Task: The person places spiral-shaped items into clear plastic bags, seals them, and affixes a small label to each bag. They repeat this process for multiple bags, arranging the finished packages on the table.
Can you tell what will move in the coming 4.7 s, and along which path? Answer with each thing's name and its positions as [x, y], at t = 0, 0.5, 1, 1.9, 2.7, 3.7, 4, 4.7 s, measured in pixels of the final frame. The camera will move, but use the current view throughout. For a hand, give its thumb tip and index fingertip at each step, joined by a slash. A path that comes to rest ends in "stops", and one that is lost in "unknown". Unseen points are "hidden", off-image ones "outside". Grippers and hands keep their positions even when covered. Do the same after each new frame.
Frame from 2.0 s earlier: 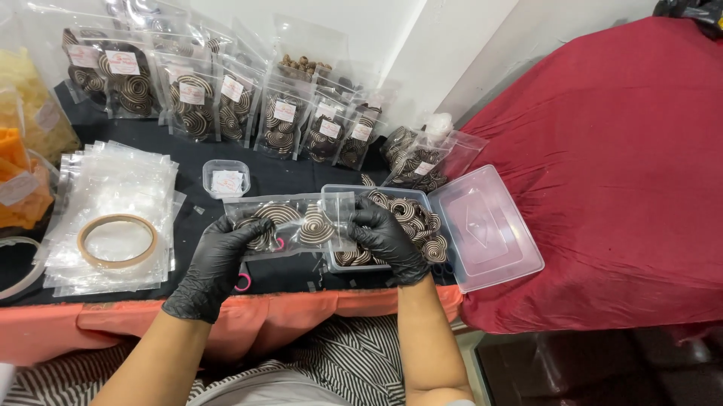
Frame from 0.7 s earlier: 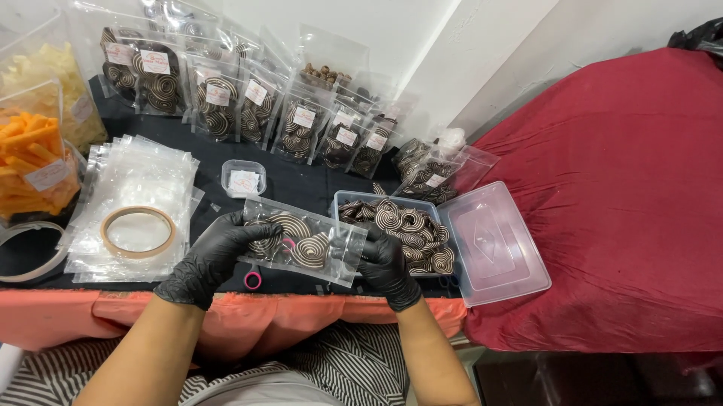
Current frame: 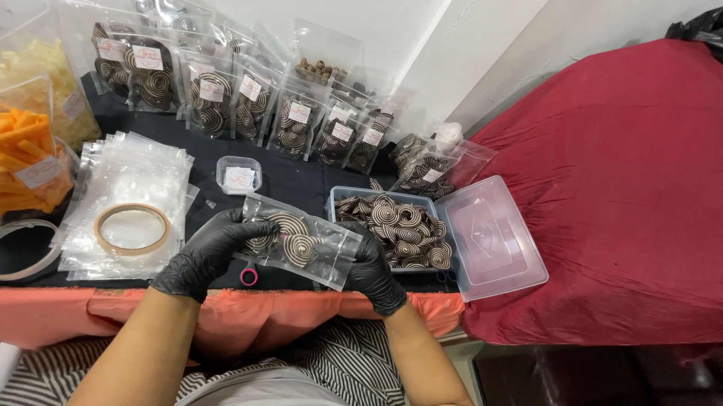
clear zip bag of spiral snacks: [298, 240] [294, 239] [293, 242] [282, 229] [291, 234] [308, 247] [321, 273] [318, 256]
striped spiral snack: [299, 249] [296, 247] [293, 250] [289, 234] [296, 238] [310, 251] [316, 278] hidden
striped spiral snack: hidden hidden hidden [388, 210] [390, 213] [344, 241] [343, 258] [339, 247]
left hand: [280, 225]/[280, 221] [271, 225]/[270, 226] [269, 228]/[267, 225] [260, 225]/[266, 213] [271, 221]/[269, 220] [267, 226]/[277, 235] [311, 281]/[319, 269] [319, 272]/[323, 255]
right hand: [329, 249]/[332, 235] [322, 251]/[327, 237] [322, 252]/[326, 240] [396, 230]/[380, 223] [380, 233]/[388, 226] [353, 239]/[358, 236] [356, 246]/[360, 244] [362, 253]/[357, 244]

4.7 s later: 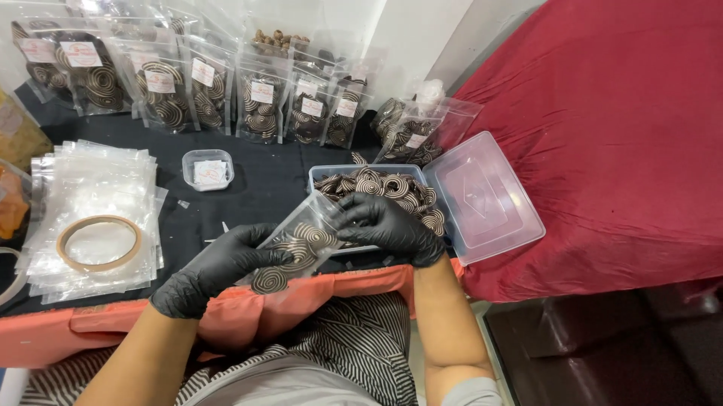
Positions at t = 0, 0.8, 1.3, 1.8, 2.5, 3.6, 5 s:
clear zip bag of spiral snacks: [294, 246] [257, 232] [257, 232] [264, 232] [280, 255] [276, 261] [271, 254]
striped spiral snack: [315, 233] [270, 218] [269, 218] [276, 219] hidden hidden hidden
striped spiral snack: hidden hidden hidden [375, 184] [299, 211] [284, 224] [262, 234]
left hand: [298, 262]/[301, 244] [247, 246]/[254, 225] [245, 245]/[252, 224] [254, 245]/[262, 230] [280, 263]/[276, 260] [267, 235]/[283, 236] [275, 250]/[278, 235]
right hand: [339, 238]/[333, 228] [335, 179]/[341, 177] [356, 170]/[348, 160] [379, 187]/[368, 170] [303, 205]/[311, 191] [297, 220]/[298, 202] [290, 232]/[290, 220]

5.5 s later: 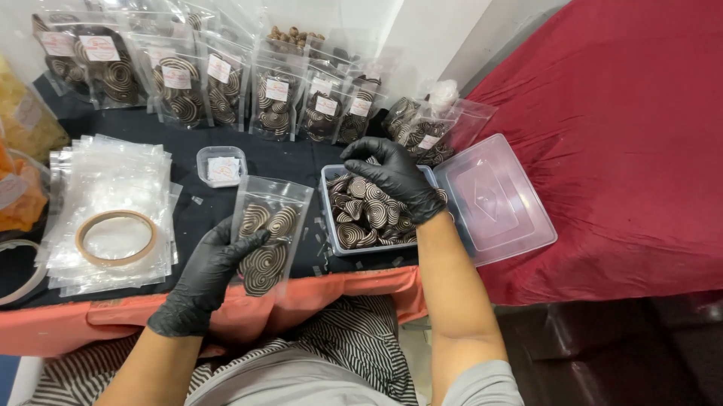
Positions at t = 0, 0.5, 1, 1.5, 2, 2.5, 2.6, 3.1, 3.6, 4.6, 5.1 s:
clear zip bag of spiral snacks: [269, 235] [274, 232] [275, 224] [266, 218] [269, 220] [284, 236] [286, 238] [283, 244] [283, 251] [272, 258] [270, 250]
striped spiral snack: [254, 219] [261, 215] [263, 207] [253, 200] [257, 202] [274, 216] [277, 218] hidden hidden hidden hidden
striped spiral snack: hidden hidden hidden hidden hidden [315, 174] [313, 179] [302, 212] [301, 225] hidden hidden
left hand: [274, 232]/[271, 217] [274, 226]/[275, 214] [275, 222]/[280, 203] [263, 215]/[267, 196] [272, 213]/[273, 210] [287, 230]/[285, 229] [289, 234]/[287, 234] [290, 240]/[290, 233] [287, 245]/[289, 225] [274, 223]/[274, 221] [291, 210]/[287, 202]
right hand: [341, 167]/[342, 155] [354, 194]/[355, 185] [328, 185]/[324, 173] [331, 190]/[332, 185] [330, 184]/[327, 180] [329, 170]/[323, 157] [324, 178]/[321, 161] [311, 210]/[313, 203] [309, 228]/[311, 215] [280, 222]/[278, 203] [288, 212]/[288, 208]

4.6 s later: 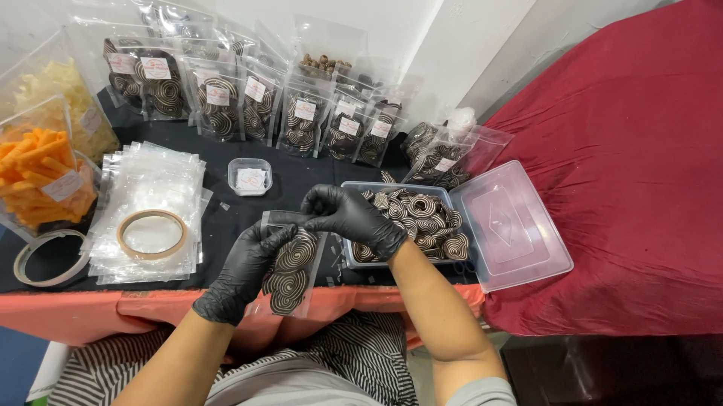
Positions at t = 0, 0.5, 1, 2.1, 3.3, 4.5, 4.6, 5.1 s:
clear zip bag of spiral snacks: [289, 264] [289, 256] [291, 249] [295, 247] [289, 213] [311, 197] stops
left hand: [293, 232]/[293, 230] [310, 219]/[307, 211] [303, 219]/[296, 207] [290, 212]/[282, 207] [297, 188]/[299, 180] [285, 222]/[281, 212] [283, 228]/[285, 214] [282, 234]/[288, 218]
right hand: [299, 230]/[299, 212] [308, 221]/[308, 217] [307, 220]/[307, 215] [290, 213]/[291, 207] [301, 188]/[303, 186] [273, 167]/[276, 160] [254, 180]/[253, 169] [248, 184]/[245, 174]

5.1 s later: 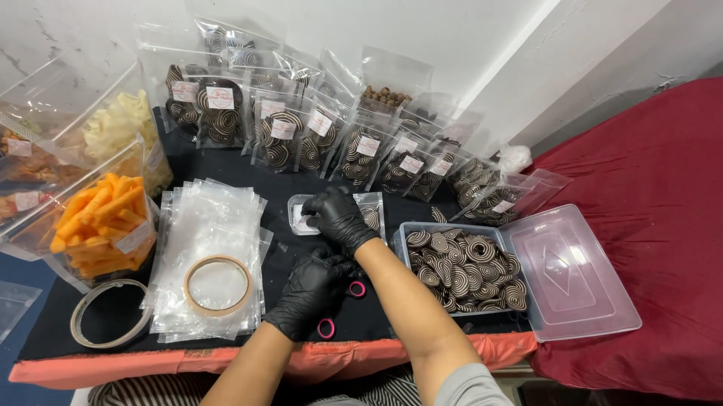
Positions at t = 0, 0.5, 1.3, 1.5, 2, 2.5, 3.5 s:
small white label: hidden [357, 262] [333, 279] [336, 277] [334, 277] [328, 280] [314, 287]
pink-handled scissors: [333, 304] [333, 304] [362, 304] [366, 299] [377, 305] [348, 336] [397, 317]
left hand: [353, 286]/[355, 266] [347, 267]/[337, 246] [323, 275]/[318, 262] [324, 277]/[320, 262] [325, 277]/[318, 264] [326, 276]/[324, 264] [241, 317]/[236, 299]
right hand: [307, 223]/[306, 213] [363, 255]/[363, 244] [382, 317]/[370, 298] [387, 316]/[374, 291] [386, 309]/[381, 301] [324, 292]/[318, 285] [314, 266]/[310, 257]

